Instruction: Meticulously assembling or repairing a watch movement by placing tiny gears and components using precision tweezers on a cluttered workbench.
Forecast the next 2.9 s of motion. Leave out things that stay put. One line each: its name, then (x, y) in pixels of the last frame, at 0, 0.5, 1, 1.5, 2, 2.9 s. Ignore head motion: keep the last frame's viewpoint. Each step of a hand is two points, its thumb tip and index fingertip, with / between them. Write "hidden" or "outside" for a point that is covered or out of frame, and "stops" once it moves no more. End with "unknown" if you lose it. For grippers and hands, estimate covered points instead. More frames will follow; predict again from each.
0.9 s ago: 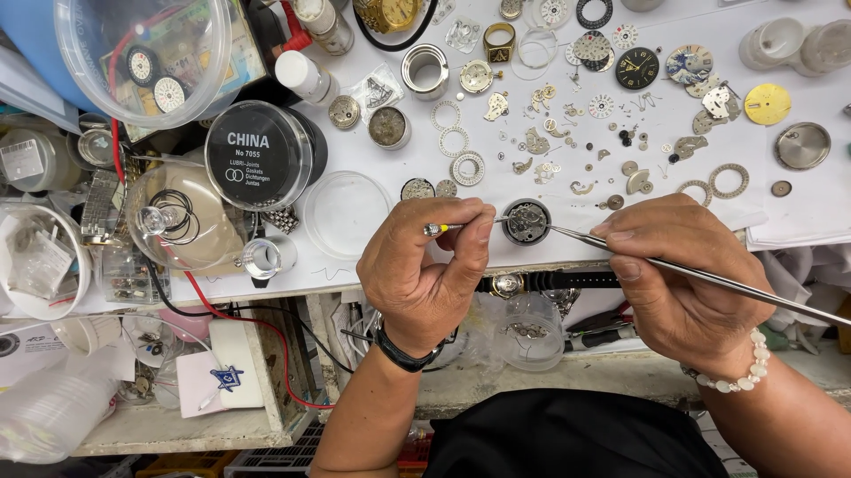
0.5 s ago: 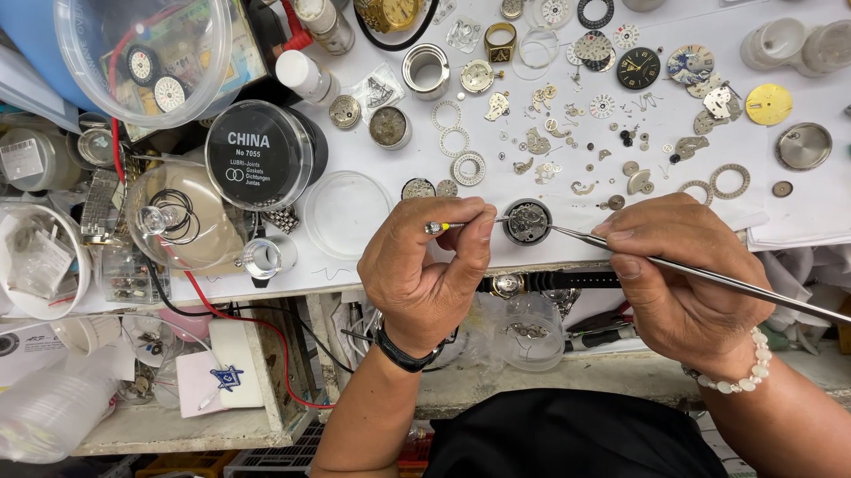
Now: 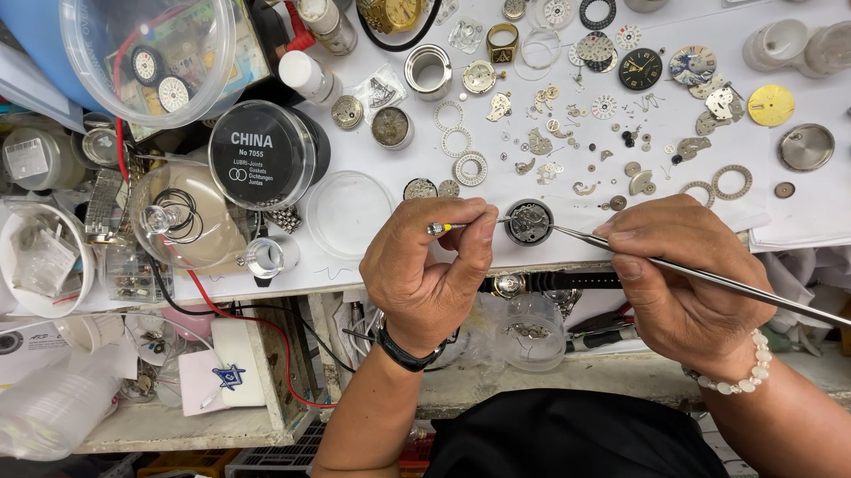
small screwdriver with yellow band: (465, 224) (466, 225) (463, 225) (460, 226) (456, 227) (449, 236)
long steel tweezers: (699, 274) (697, 273) (706, 279) (710, 286) (709, 286) (799, 241)
left hand: (485, 215)/(475, 211) (483, 215)/(474, 211) (485, 213)/(472, 213) (482, 218)/(463, 211) (480, 216)/(459, 212) (465, 226)/(450, 216)
right hand: (626, 249)/(622, 239) (625, 251)/(623, 238) (622, 252)/(619, 240) (622, 259)/(618, 244) (620, 259)/(620, 244) (759, 186)/(788, 159)

